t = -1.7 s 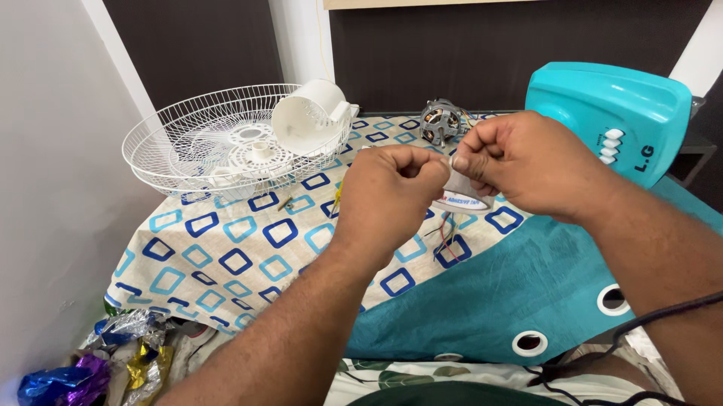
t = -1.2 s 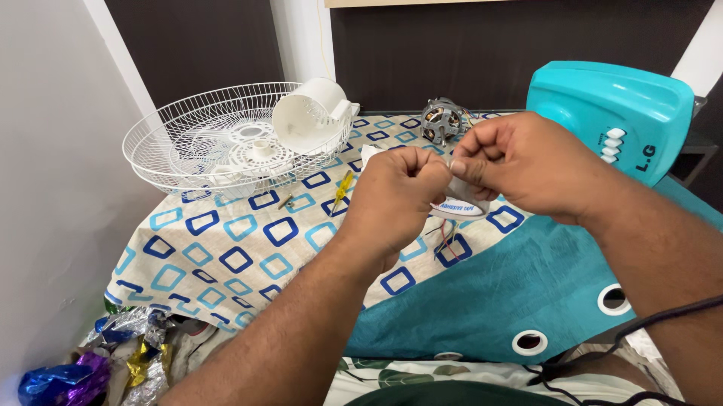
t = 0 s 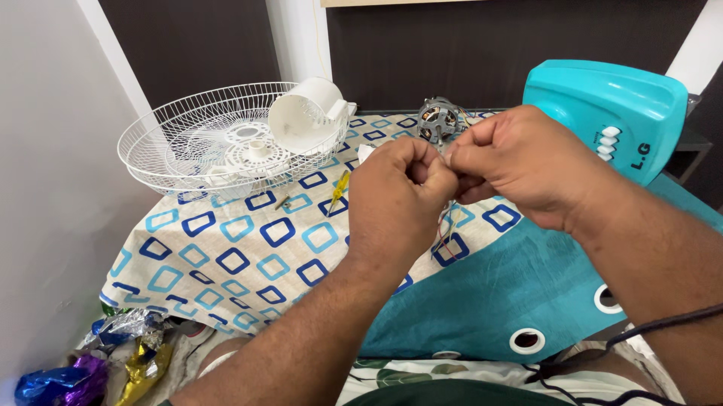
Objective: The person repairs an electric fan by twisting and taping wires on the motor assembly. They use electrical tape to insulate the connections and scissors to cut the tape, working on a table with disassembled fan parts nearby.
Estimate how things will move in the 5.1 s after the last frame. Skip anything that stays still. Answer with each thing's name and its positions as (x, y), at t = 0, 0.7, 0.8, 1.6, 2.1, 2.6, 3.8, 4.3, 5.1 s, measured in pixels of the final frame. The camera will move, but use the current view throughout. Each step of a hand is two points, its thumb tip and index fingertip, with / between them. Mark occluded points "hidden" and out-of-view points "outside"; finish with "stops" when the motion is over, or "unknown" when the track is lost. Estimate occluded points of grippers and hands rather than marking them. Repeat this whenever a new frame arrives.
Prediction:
roll of clear adhesive tape: (447, 205) (449, 222) (449, 225) (447, 220) (447, 231) (446, 224) (427, 216) (418, 217) (449, 251)
red-handled scissors: hidden (639, 200) (639, 200) hidden hidden hidden hidden (614, 204) (540, 142)
left hand: (443, 167)/(435, 175) (448, 162)/(443, 169) (447, 156)/(443, 163) (449, 164)/(420, 132) (455, 164)/(425, 127) (453, 174)/(427, 118) (443, 176)/(437, 179) (423, 164)/(420, 167) (440, 170)/(453, 198)
right hand: (447, 154)/(442, 168) (445, 148)/(443, 179) (446, 149)/(443, 179) (461, 146)/(448, 171) (461, 148)/(453, 171) (461, 148)/(453, 173) (560, 193)/(573, 183) (616, 215)/(628, 215) (564, 140)/(548, 152)

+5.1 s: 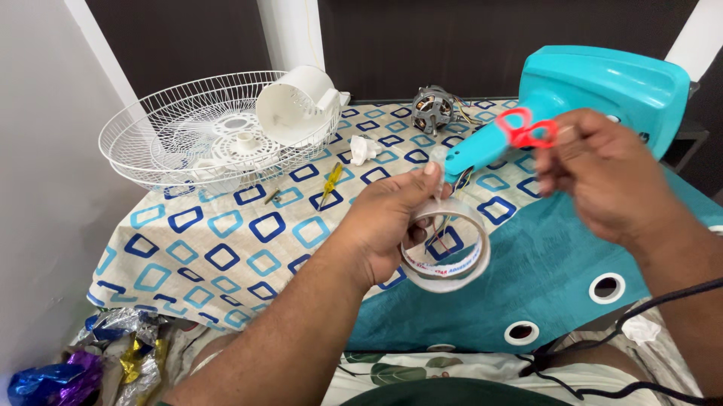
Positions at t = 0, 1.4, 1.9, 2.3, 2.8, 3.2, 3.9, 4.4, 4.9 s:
roll of clear adhesive tape: (444, 246) (431, 238) (388, 238) (391, 245) (387, 248) (393, 259) (401, 230) (422, 251) (428, 266)
red-handled scissors: (538, 133) (465, 162) (469, 214) (463, 215) (466, 217) (463, 219) (474, 211) (466, 191) (479, 194)
left hand: (434, 162)/(448, 192) (452, 185)/(438, 146) (418, 179)/(418, 184) (424, 183)/(423, 190) (418, 181)/(419, 191) (430, 199)/(428, 208) (413, 165)/(416, 168) (432, 163)/(430, 189) (444, 168)/(430, 205)
right hand: (562, 131)/(546, 143) (462, 180)/(443, 165) (472, 230)/(453, 224) (462, 234)/(443, 229) (469, 241)/(455, 231) (459, 241)/(442, 234) (464, 228)/(459, 216) (457, 231)/(448, 194) (475, 238)/(456, 188)

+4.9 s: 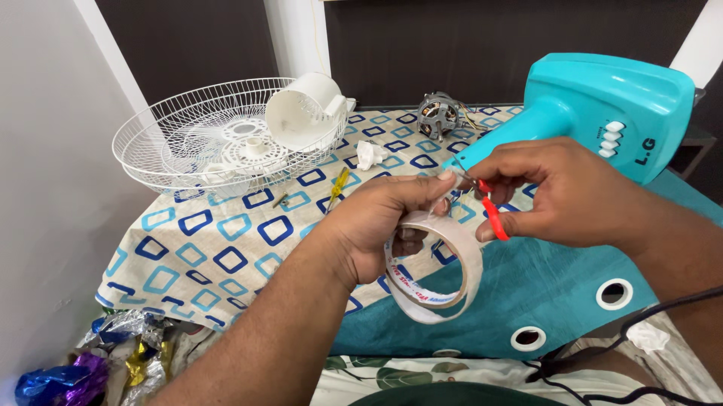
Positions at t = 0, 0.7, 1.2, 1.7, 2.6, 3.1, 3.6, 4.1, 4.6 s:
roll of clear adhesive tape: (433, 267) (426, 263) (416, 237) (421, 246) (420, 246) (414, 244) (390, 256) (392, 272) (388, 272)
red-handled scissors: (483, 196) (482, 190) (496, 188) (469, 216) (469, 216) (468, 215) (495, 230) (499, 251) (498, 250)
left hand: (449, 171)/(435, 206) (443, 167)/(431, 204) (435, 167)/(424, 182) (440, 174)/(429, 187) (442, 170)/(431, 187) (435, 169)/(426, 186) (443, 219)/(424, 196) (455, 250)/(437, 215) (453, 250)/(436, 215)
right hand: (479, 240)/(460, 190) (491, 218)/(477, 172) (480, 201)/(471, 205) (454, 233)/(455, 238) (450, 230)/(459, 242) (454, 231)/(458, 238) (483, 257)/(484, 248) (497, 289)/(492, 266) (497, 284)/(503, 268)

